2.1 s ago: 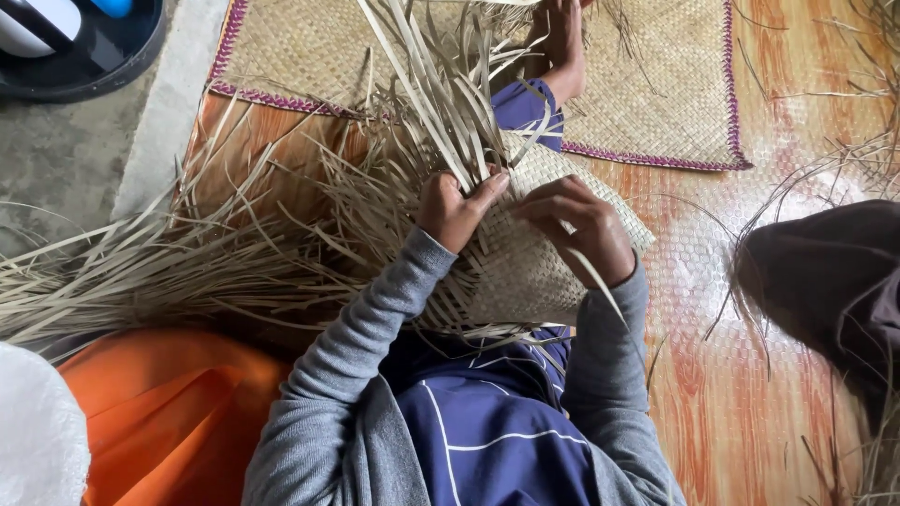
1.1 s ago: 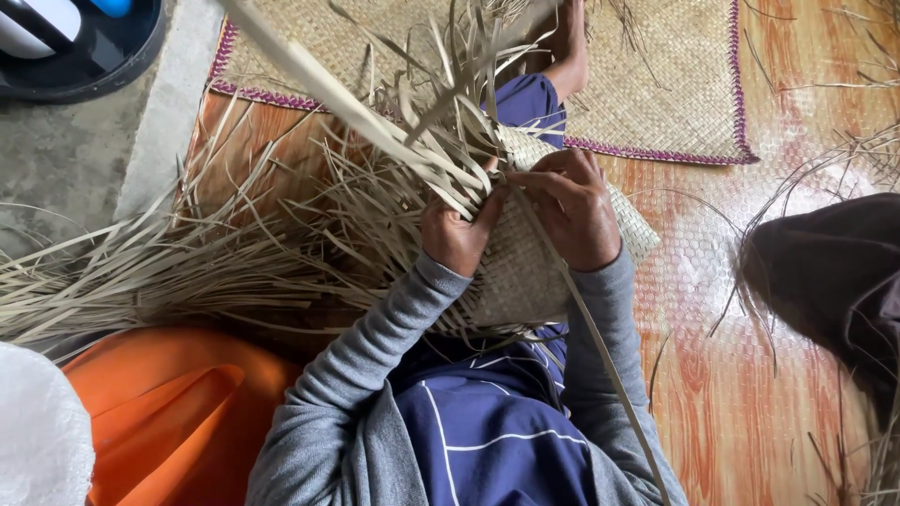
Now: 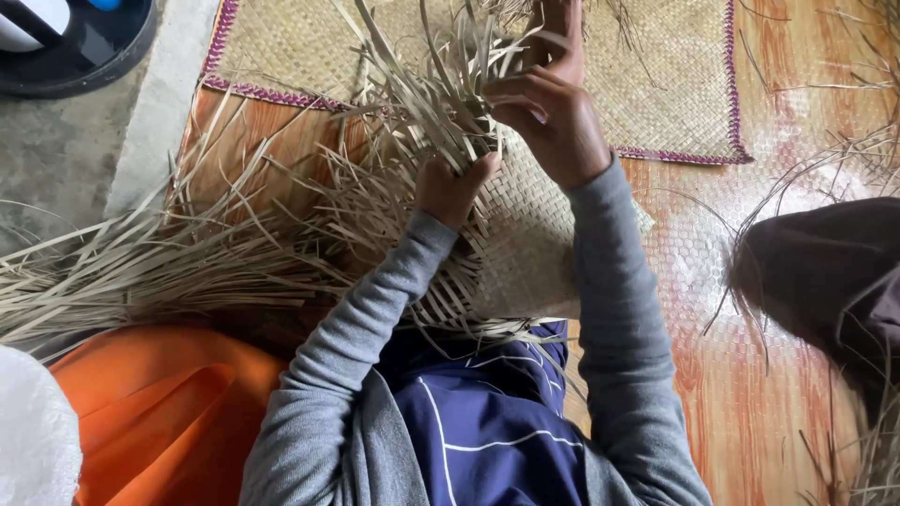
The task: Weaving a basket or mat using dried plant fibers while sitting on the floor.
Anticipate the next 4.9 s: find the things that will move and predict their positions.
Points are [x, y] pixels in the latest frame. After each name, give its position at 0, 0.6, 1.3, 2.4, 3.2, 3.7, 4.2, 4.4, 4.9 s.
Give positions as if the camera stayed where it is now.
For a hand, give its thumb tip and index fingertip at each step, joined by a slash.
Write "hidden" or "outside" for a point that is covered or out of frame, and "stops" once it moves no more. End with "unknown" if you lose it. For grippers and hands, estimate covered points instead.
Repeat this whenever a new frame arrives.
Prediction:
partly woven straw basket with loose strands: [513, 218] [513, 218] [513, 218] [513, 216] [510, 216] [510, 210] [509, 197] [517, 198] [511, 192]
left hand: [500, 152]/[466, 193] [491, 140]/[462, 193] [490, 149]/[459, 192] [480, 157]/[482, 176] [474, 148]/[457, 195] [481, 142]/[467, 192] [437, 136]/[431, 114] [402, 198]/[406, 191] [415, 264]/[414, 269]
right hand: [494, 109]/[493, 95] [506, 167]/[511, 129] [509, 174]/[514, 130] [509, 175]/[524, 113] [499, 191]/[508, 127] [510, 194]/[516, 126] [530, 206]/[550, 172] [534, 203]/[542, 186] [524, 215]/[529, 197]

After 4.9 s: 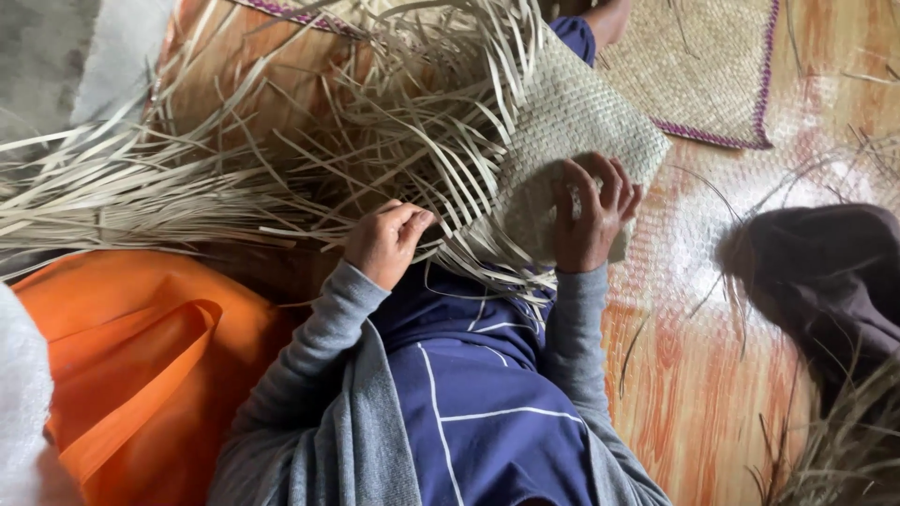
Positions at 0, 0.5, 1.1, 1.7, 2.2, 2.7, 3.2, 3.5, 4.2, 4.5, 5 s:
partly woven straw basket with loose strands: [546, 150] [541, 143] [554, 145] [558, 139] [556, 145] [556, 143] [557, 140] [558, 140] [563, 136] [562, 136] [546, 146]
left hand: [428, 216]/[425, 221] [445, 197]/[436, 200] [493, 112]/[467, 129] [506, 151]/[490, 144] [491, 86]/[472, 90] [457, 115]/[436, 87] [409, 35]/[416, 25] [445, 54]/[467, 14] [422, 25]/[368, 33] [447, 195]/[430, 176] [442, 209]/[439, 211]
right hand: [553, 178]/[563, 158] [550, 189]/[553, 178] [515, 234]/[515, 218] [511, 227]/[513, 219] [509, 228]/[510, 220] [506, 227]/[508, 217] [506, 229]/[509, 220] [507, 228]/[510, 220] [520, 227]/[521, 220] [527, 227]/[525, 209] [511, 230]/[510, 206]

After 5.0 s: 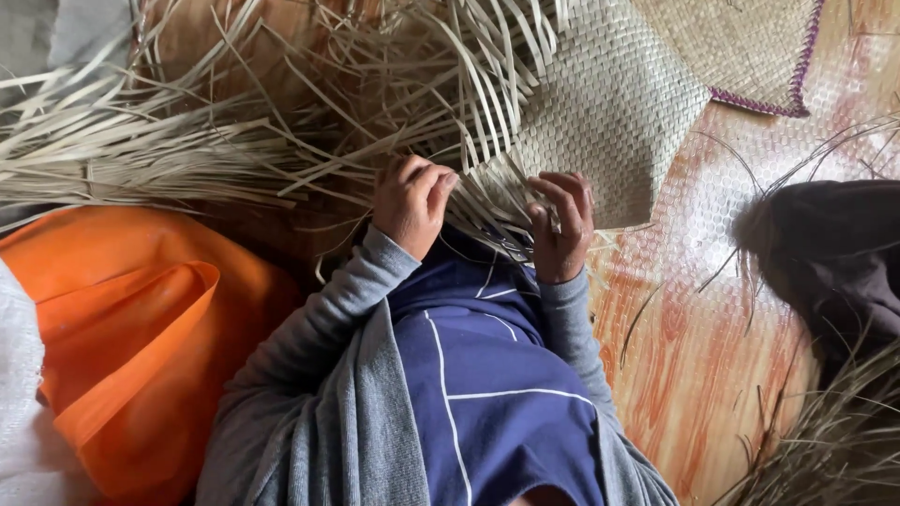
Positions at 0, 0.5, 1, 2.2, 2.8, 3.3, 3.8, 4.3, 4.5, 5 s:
left hand: [453, 175]/[450, 177] [461, 172]/[459, 171] [451, 177]/[454, 177] [509, 158]/[489, 169] [483, 157]/[454, 181] [515, 158]/[484, 169] [472, 185]/[454, 173] [443, 166]/[437, 173] [463, 164]/[455, 174] [453, 185]/[446, 190]
right hand: [528, 203]/[528, 177] [492, 198]/[491, 186] [500, 193]/[500, 185] [518, 153]/[513, 139] [503, 155]/[510, 144] [382, 245]/[382, 244] [488, 219]/[473, 206] [465, 208]/[480, 161] [461, 206]/[478, 154] [524, 185]/[539, 143]

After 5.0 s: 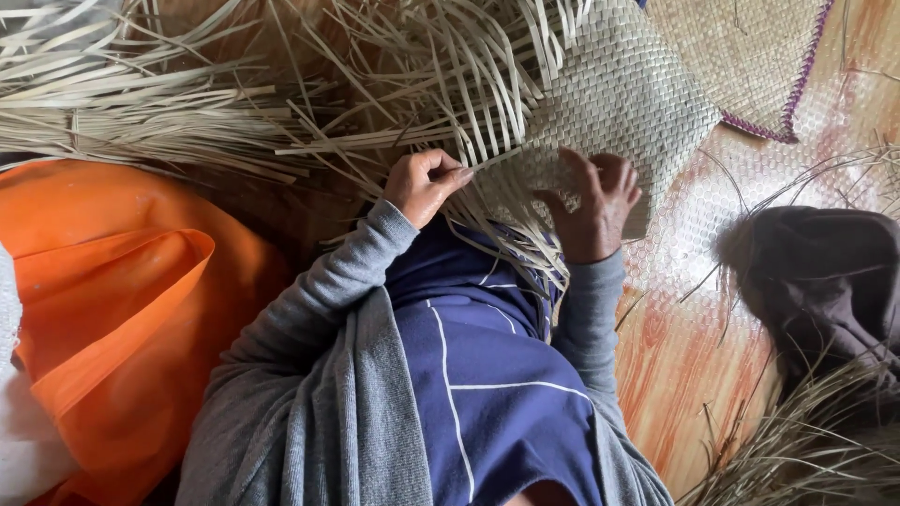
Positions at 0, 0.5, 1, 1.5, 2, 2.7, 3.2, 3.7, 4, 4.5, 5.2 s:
partly woven straw basket with loose strands: [588, 110] [584, 111] [587, 117] [599, 113] [613, 121] [635, 141] [621, 117] [604, 140] [602, 140] stops
left hand: [469, 177]/[461, 180] [466, 177]/[462, 181] [473, 182]/[466, 184] [473, 179]/[474, 174] [472, 170]/[471, 176] [466, 184]/[477, 191] [481, 171]/[474, 176] [480, 188]/[476, 184] [468, 194]/[473, 175] [481, 185]/[482, 180] [493, 175]/[489, 178]
right hand: [538, 185]/[560, 145] [557, 188]/[558, 197] [567, 189]/[607, 138] [482, 169]/[486, 163] [486, 164]/[496, 159] [510, 228]/[493, 212] [489, 165]/[502, 152] [500, 226]/[490, 207] [495, 179]/[496, 172] [508, 204]/[507, 207] [505, 184]/[514, 182]

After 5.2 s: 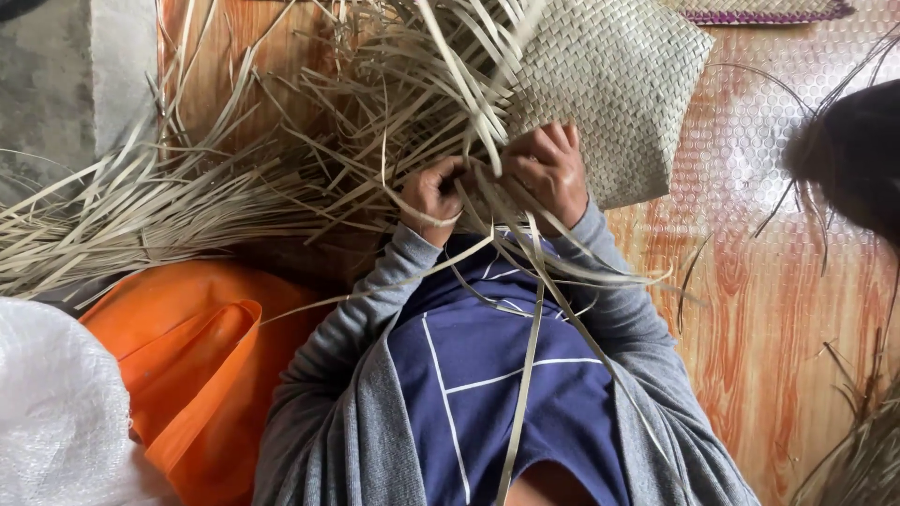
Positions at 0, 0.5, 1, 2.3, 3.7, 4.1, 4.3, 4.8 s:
left hand: [477, 168]/[477, 172] [483, 173]/[485, 170] [496, 163]/[505, 149] [502, 166]/[508, 146] [494, 164]/[487, 181] [476, 174]/[491, 160] [482, 171]/[501, 154] [491, 150]/[469, 171]
right hand: [488, 174]/[499, 168] [504, 169]/[511, 163] [502, 144]/[510, 128] [517, 141]/[526, 138] [549, 183]/[523, 175] [502, 153]/[496, 140] [513, 166]/[520, 161] [501, 225]/[529, 137]

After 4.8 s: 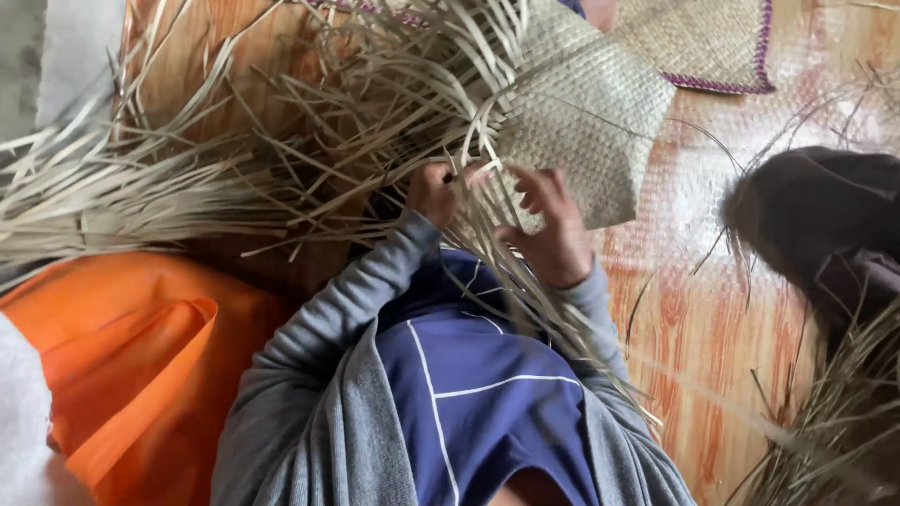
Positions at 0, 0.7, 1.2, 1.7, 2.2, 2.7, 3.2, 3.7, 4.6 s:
partly woven straw basket with loose strands: [548, 115] [544, 128] [546, 126] [548, 125] [525, 123] [516, 126] [527, 130] [532, 129] [538, 129]
left hand: [473, 170]/[450, 188] [308, 71]/[301, 53] [389, 229]/[394, 213] [447, 193]/[434, 197] [424, 198]/[420, 197] [422, 198]/[416, 204] [427, 204]/[421, 210] [432, 207]/[424, 212] [436, 211]/[431, 216]
right hand: [489, 238]/[521, 158] [466, 226]/[476, 164] [460, 229]/[463, 182] [461, 225]/[457, 180] [463, 225]/[454, 200] [595, 182]/[606, 171] [602, 181]/[650, 152] [593, 184]/[648, 157] [550, 185]/[586, 153]

